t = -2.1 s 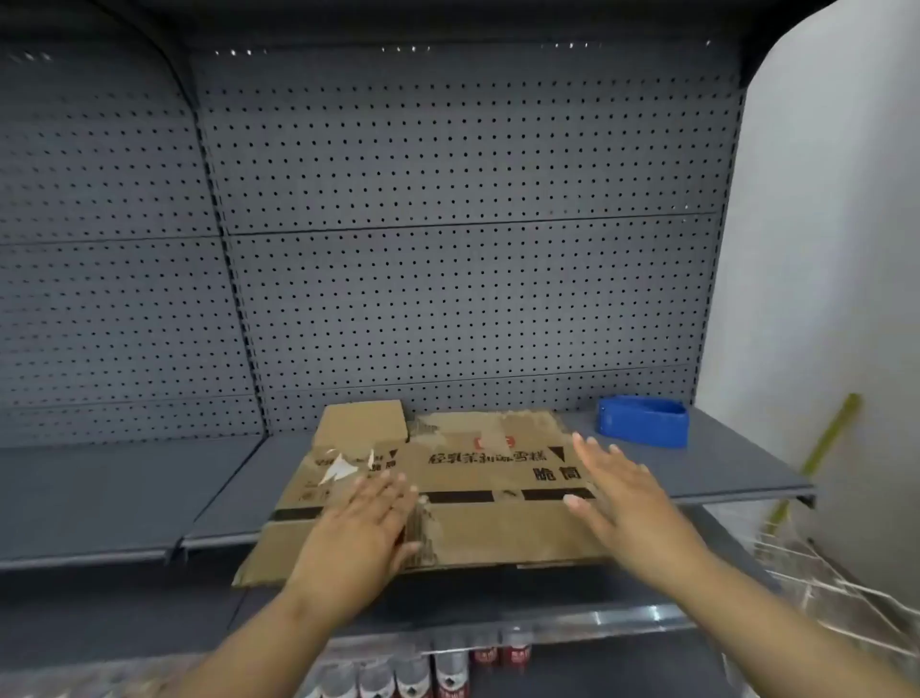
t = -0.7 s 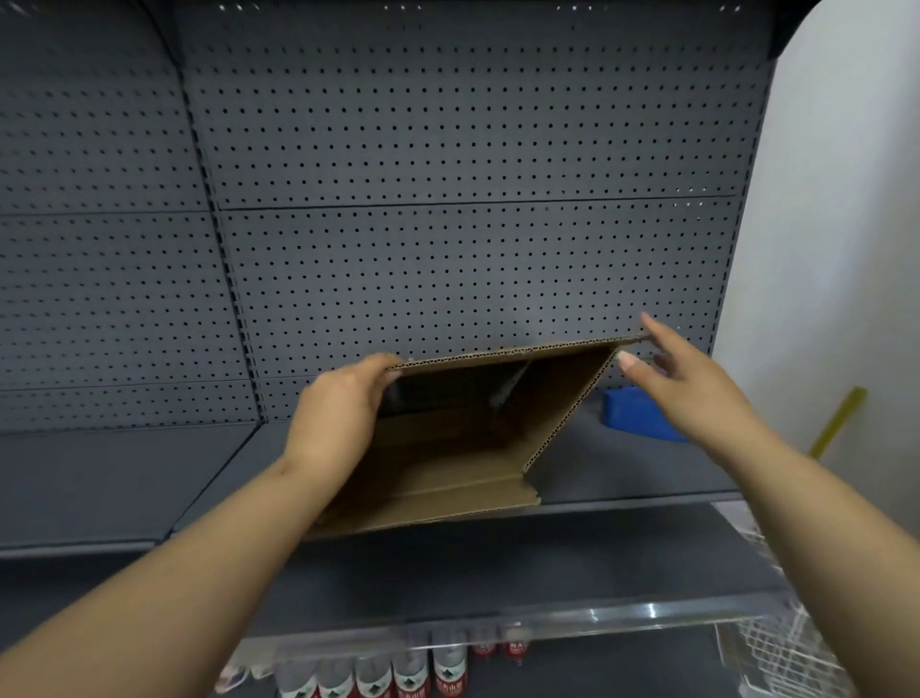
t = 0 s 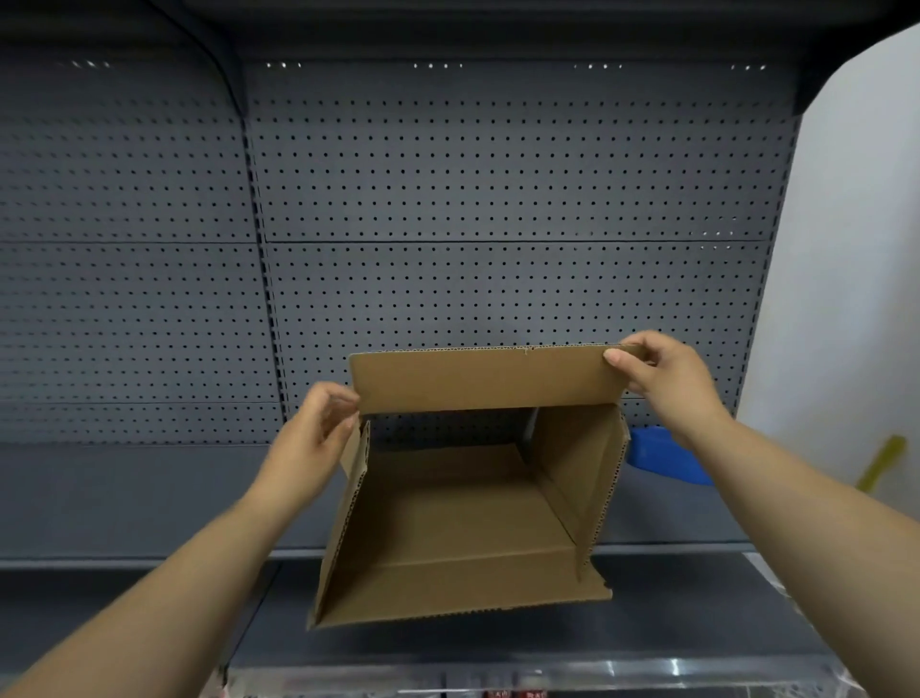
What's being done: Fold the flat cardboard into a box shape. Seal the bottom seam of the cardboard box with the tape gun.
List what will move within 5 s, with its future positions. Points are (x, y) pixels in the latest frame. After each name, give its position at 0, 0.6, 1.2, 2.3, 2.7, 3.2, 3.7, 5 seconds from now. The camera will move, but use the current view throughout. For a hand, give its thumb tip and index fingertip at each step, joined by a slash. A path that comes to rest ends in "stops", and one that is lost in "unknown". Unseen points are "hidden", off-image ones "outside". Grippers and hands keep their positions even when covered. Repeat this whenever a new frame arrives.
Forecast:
brown cardboard box: (471, 482) (438, 443) (423, 464) (414, 462) (411, 455) (422, 452) (486, 453) (551, 452)
blue tape gun: (673, 455) (673, 455) (673, 455) (673, 455) (673, 455) (673, 455) (673, 455) (662, 394)
left hand: (357, 417)/(365, 402) (328, 397)/(357, 364) (343, 426)/(264, 361) (355, 467)/(341, 405) (376, 478)/(355, 394) (385, 523)/(397, 417) (451, 528)/(458, 420) (525, 506)/(497, 420)
right hand: (603, 350)/(607, 354) (562, 368)/(551, 325) (522, 418)/(577, 333) (454, 604)/(437, 480) (463, 498)/(462, 392) (488, 516)/(480, 403) (550, 512)/(541, 406) (660, 406)/(673, 381)

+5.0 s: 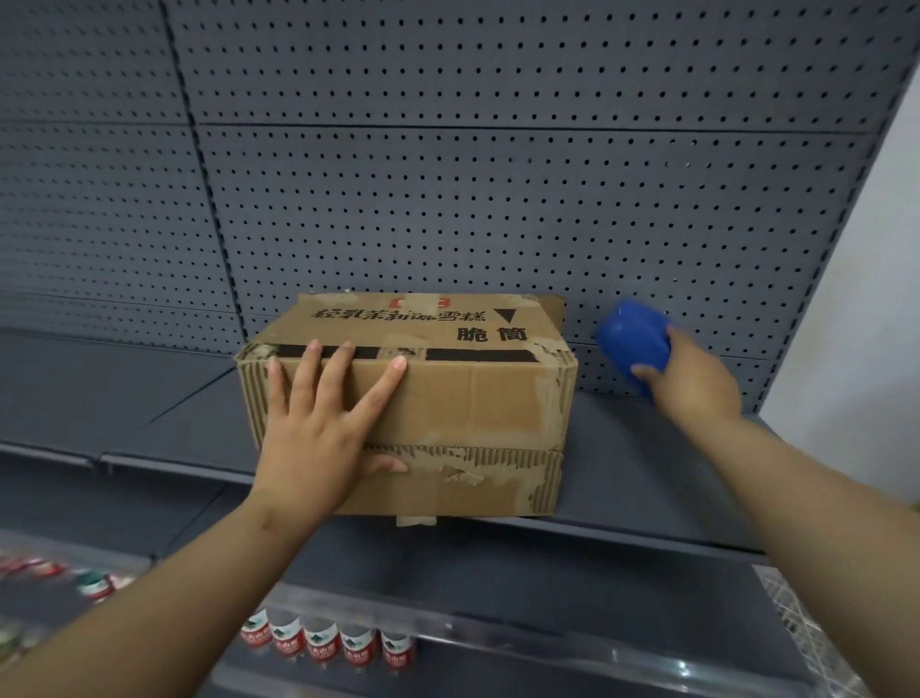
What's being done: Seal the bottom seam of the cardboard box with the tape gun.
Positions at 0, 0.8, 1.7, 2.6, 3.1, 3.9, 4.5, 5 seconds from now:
brown cardboard box: (413, 403) (382, 403) (374, 398) stops
blue tape gun: (640, 345) (404, 481) (395, 475) (363, 469) (358, 471) (345, 459) (347, 456) (359, 461)
left hand: (407, 462)/(387, 354) (288, 423)/(329, 345) (320, 434)/(329, 434) (275, 428)/(268, 448) (240, 426)/(235, 446) (244, 424)/(247, 439) (239, 425)/(238, 440) (251, 426)/(250, 444)
right hand: (638, 361)/(669, 330) (392, 511)/(400, 407) (383, 497)/(393, 402) (351, 488)/(359, 388) (344, 487)/(347, 389) (331, 474)/(343, 384) (336, 474)/(347, 383) (344, 479)/(359, 387)

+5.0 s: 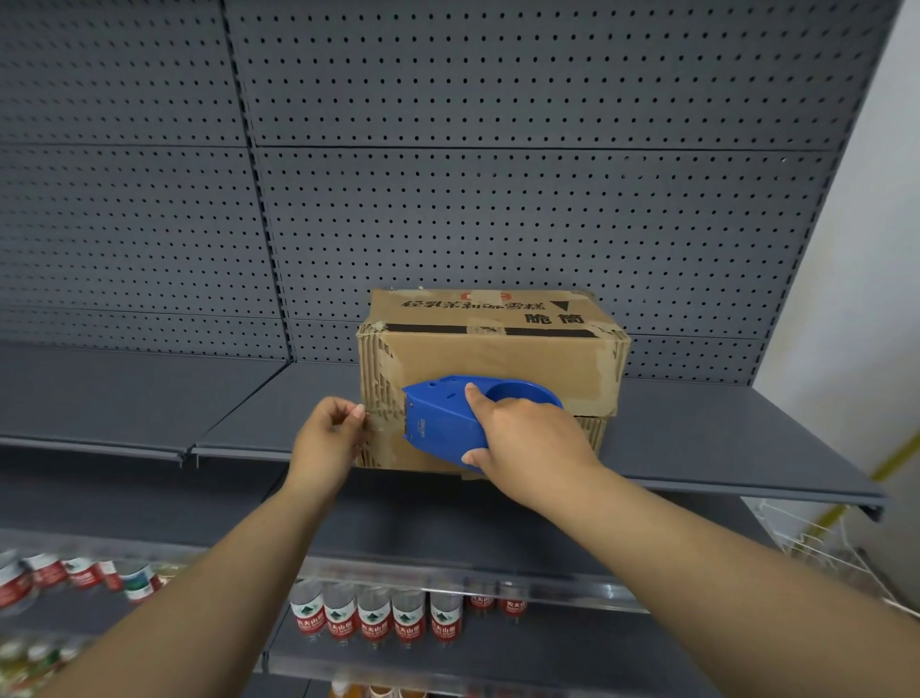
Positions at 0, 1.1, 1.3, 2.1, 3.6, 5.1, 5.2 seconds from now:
blue tape gun: (474, 422) (452, 404) (450, 404) (450, 405) (536, 415) (622, 423) (625, 422)
left hand: (359, 406)/(362, 420) (347, 390)/(358, 394) (351, 387)/(350, 385) (371, 397)/(362, 389) (365, 360)/(379, 366) (538, 396)/(545, 342) (541, 392)/(550, 339)
right hand: (463, 436)/(464, 363) (441, 421)/(448, 354) (439, 421)/(445, 352) (436, 424)/(445, 356) (518, 438)/(516, 358) (595, 435)/(603, 362) (597, 434)/(605, 362)

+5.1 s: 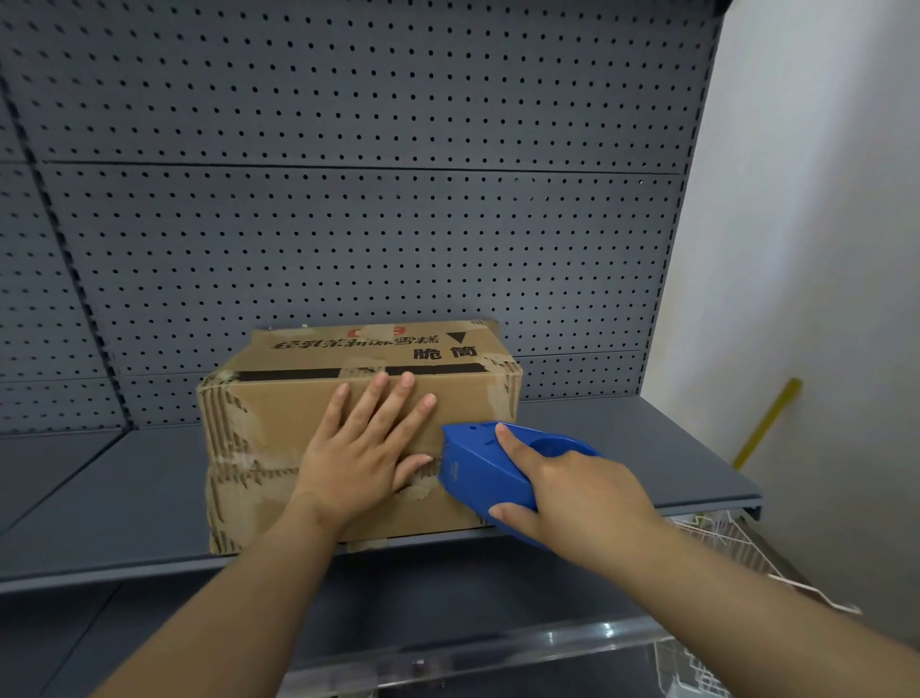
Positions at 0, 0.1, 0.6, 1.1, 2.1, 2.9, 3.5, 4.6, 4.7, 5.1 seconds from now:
brown cardboard box: (367, 429) (365, 426) (367, 427) (365, 428) (357, 427) (358, 427) (360, 426) (363, 436) (363, 436) (347, 437)
blue tape gun: (515, 475) (518, 474) (530, 479) (619, 475) (570, 444) (559, 457) (577, 443) (526, 313) (499, 315) (445, 321)
left hand: (426, 448)/(426, 387) (429, 443)/(430, 384) (443, 447)/(454, 393) (439, 445)/(452, 392) (435, 445)/(446, 395) (439, 445)/(446, 394) (432, 447)/(450, 397) (263, 362)/(199, 314) (223, 341)/(130, 315) (195, 355)/(231, 384)
right hand: (486, 495)/(490, 406) (488, 493)/(492, 406) (511, 506)/(504, 414) (607, 493)/(593, 402) (544, 459)/(542, 390) (541, 463)/(541, 398) (554, 445)/(562, 381) (514, 316)/(539, 256) (487, 314)/(514, 256) (429, 319)/(466, 255)

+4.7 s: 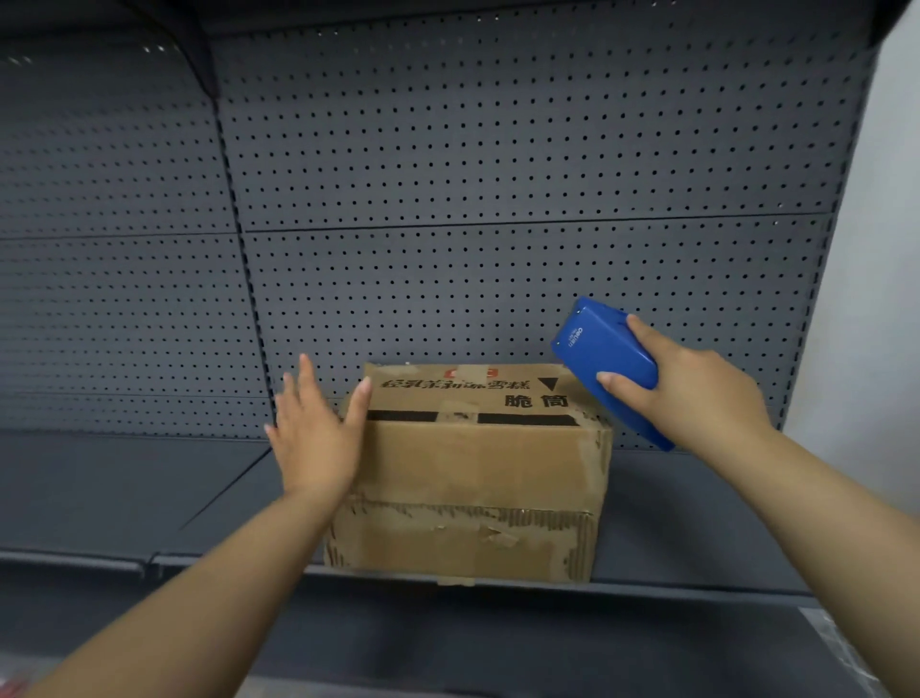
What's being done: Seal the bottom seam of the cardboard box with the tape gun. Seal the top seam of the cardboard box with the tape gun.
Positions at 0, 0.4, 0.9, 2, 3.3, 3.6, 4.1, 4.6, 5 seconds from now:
blue tape gun: (615, 367) (561, 370) (529, 386) (530, 390) (164, 328) (58, 444) outside outside (241, 634)
left hand: (370, 379)/(304, 354) (344, 388)/(368, 414) (355, 442)/(358, 422) (349, 488)/(345, 430) (94, 135)/(168, 249) (62, 260)/(94, 323) (57, 490)/(53, 594) (194, 367)/(198, 422) (312, 387)/(263, 406)
right hand: (603, 366)/(632, 309) (546, 369)/(583, 308) (506, 383)/(535, 322) (507, 384)/(534, 320) (134, 363)/(229, 216) outside/(214, 302) outside outside/(180, 633) (204, 572)/(276, 541)

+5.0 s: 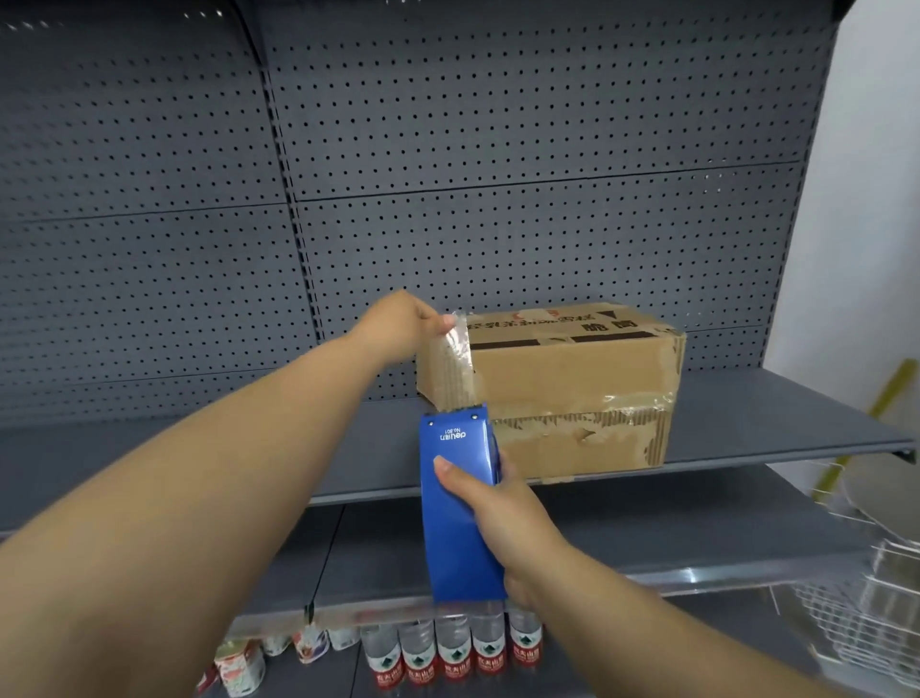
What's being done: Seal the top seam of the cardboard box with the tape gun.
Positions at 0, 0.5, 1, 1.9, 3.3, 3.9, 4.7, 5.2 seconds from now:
brown cardboard box: (553, 391) (553, 391) (558, 390) (558, 390) (550, 363) (551, 363) (549, 353) (549, 345)
blue tape gun: (463, 504) (457, 487) (461, 489) (465, 479) (456, 459) (455, 456) (445, 444) (442, 494)
left hand: (458, 317)/(425, 335) (453, 331)/(436, 358) (446, 343)/(460, 340) (484, 349)/(476, 331) (469, 278)/(460, 304) (442, 312)/(463, 298) (501, 335)/(488, 281) (504, 325)/(491, 273)
right hand: (434, 457)/(457, 441) (431, 447)/(454, 438) (436, 451)/(458, 440) (447, 443)/(460, 429) (447, 420)/(469, 426) (439, 411)/(471, 422) (433, 409)/(463, 401) (433, 458)/(480, 449)

